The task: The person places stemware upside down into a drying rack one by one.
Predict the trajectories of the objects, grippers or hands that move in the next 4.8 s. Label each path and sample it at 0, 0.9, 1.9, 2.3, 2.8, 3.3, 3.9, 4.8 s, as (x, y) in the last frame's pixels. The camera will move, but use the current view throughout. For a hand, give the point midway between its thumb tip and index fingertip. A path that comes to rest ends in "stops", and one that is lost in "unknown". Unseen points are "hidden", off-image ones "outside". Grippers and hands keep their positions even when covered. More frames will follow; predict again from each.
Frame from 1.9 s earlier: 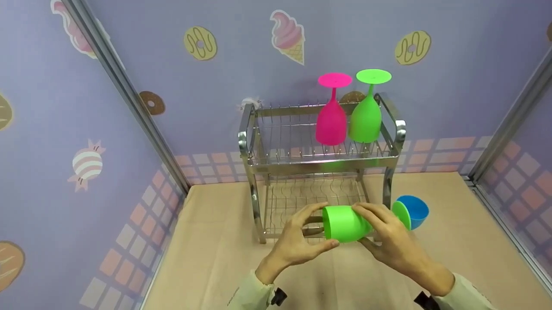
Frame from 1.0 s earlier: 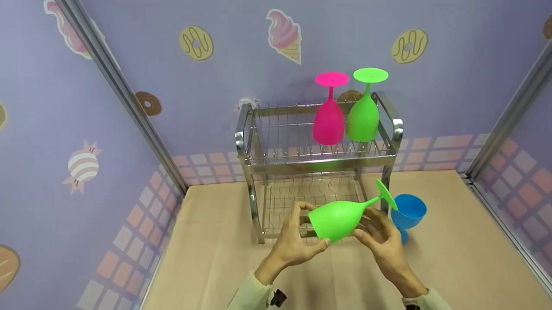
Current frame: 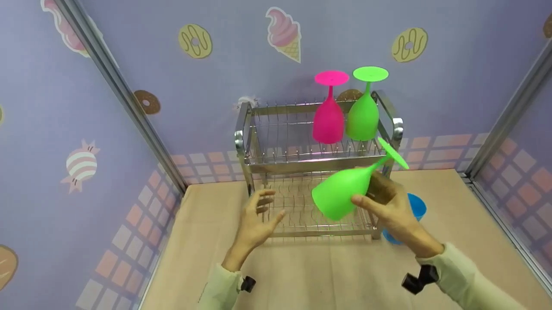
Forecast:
green plastic wine glass: (350, 187) (313, 112) (291, 105) (290, 111) (290, 116) (293, 116) stops
left hand: (278, 199) (247, 196) stops
right hand: (350, 180) (307, 108) (285, 99) (286, 105) (288, 110) (291, 108) (329, 113) (417, 176)

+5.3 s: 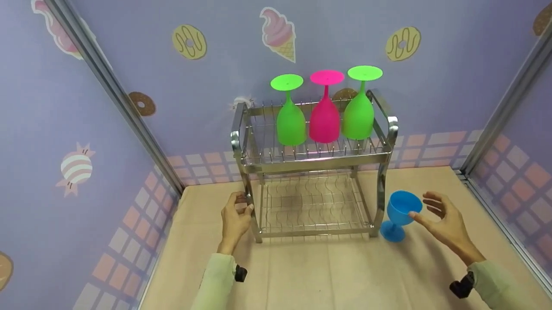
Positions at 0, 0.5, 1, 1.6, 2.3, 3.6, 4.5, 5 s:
blue plastic wine glass: (402, 213) (403, 213) (403, 211) (412, 200) (393, 204) (349, 221) (346, 211) (348, 212)
left hand: (247, 198) (247, 197) (247, 197) (247, 197) (270, 200) (327, 218) (318, 215) (319, 215)
right hand: (414, 200) (406, 212) (402, 212) (410, 200) (393, 204) (346, 220) (351, 213) (350, 207)

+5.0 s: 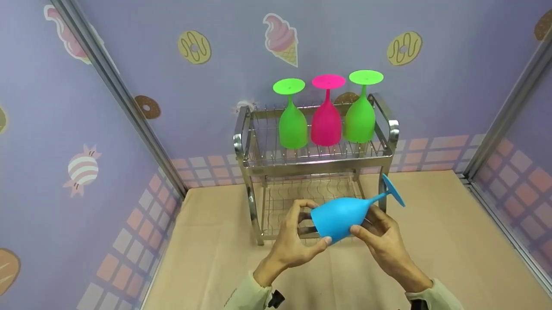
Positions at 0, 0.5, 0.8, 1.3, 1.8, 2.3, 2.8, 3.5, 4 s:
blue plastic wine glass: (348, 214) (339, 190) (325, 169) (297, 134) (268, 113) (258, 113) (255, 116) (255, 120) (257, 122)
left hand: (320, 217) (298, 209) (276, 201) (250, 199) (251, 200) stops
right hand: (351, 210) (343, 185) (326, 164) (297, 128) (265, 107) (255, 106) (253, 108) (256, 112) (259, 112)

